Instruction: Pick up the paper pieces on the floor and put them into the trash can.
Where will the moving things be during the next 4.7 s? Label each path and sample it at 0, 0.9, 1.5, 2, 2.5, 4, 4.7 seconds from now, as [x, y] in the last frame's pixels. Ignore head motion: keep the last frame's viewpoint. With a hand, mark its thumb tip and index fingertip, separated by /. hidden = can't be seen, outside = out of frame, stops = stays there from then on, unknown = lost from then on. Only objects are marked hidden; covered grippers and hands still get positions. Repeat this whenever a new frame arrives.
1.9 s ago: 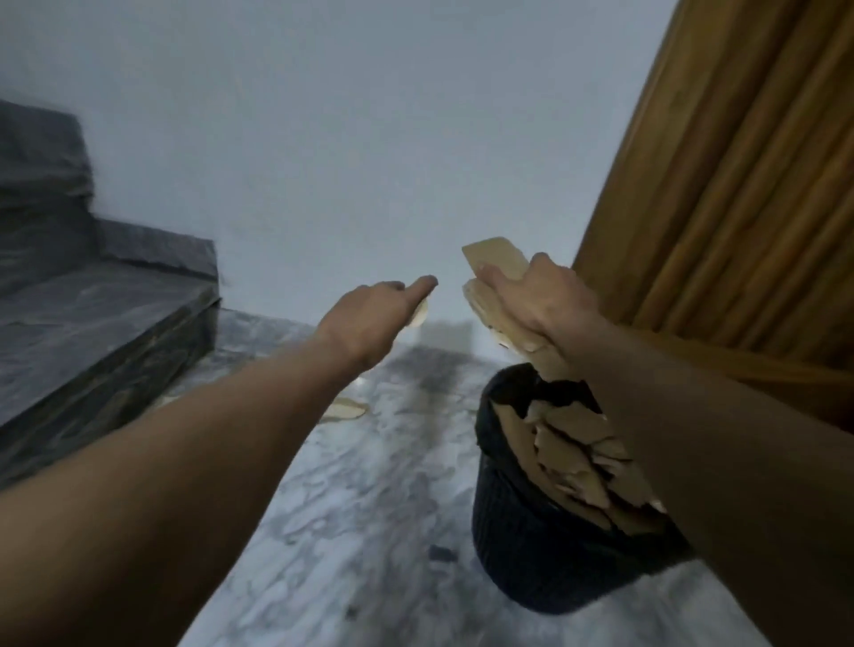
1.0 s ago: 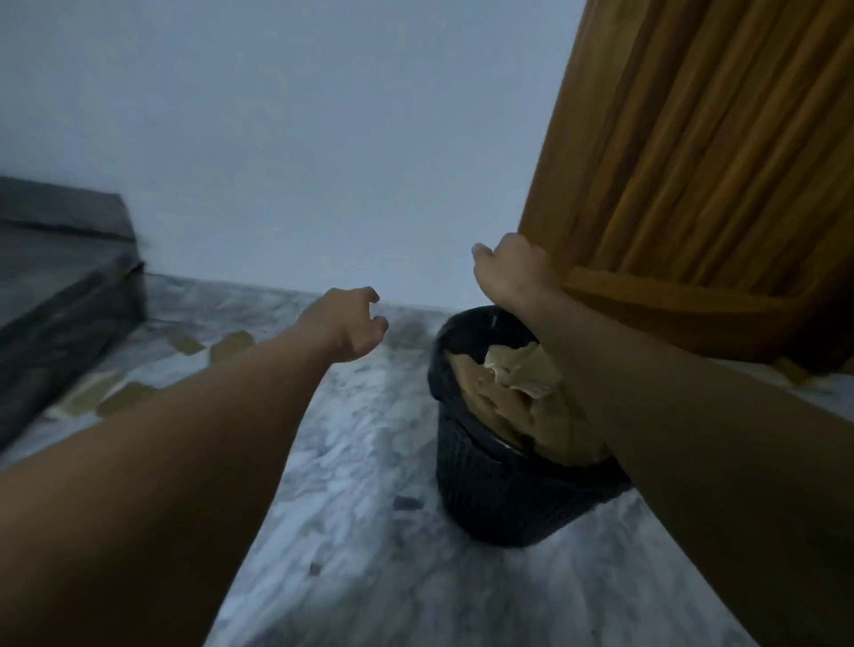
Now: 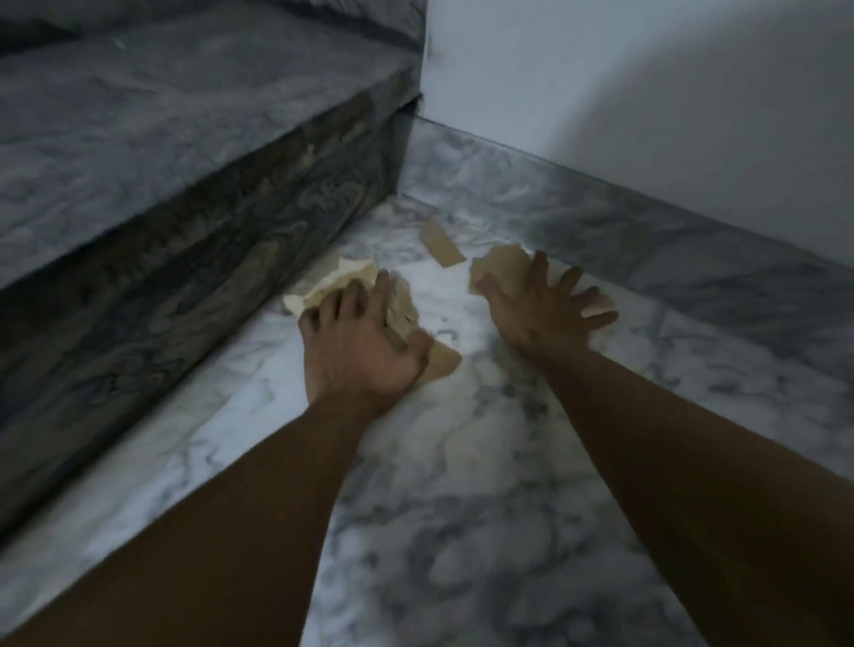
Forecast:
bunch of broad brown cardboard pieces: [383, 320] [378, 314] [382, 315] [401, 411] [389, 422] outside outside
bunch of brown and cream cardboard pieces: [514, 275] [457, 176] [527, 265] [716, 589] [666, 550] hidden hidden
left hand: [426, 325]/[385, 264] [403, 322]/[373, 268] [441, 329]/[377, 286] [451, 413]/[370, 313] [447, 425]/[385, 325] [842, 625]/[666, 475] outside/[565, 645]
right hand: [480, 273]/[540, 257] [417, 231]/[426, 208] [491, 315]/[485, 305] [543, 424]/[582, 425] [563, 429]/[580, 426] unknown

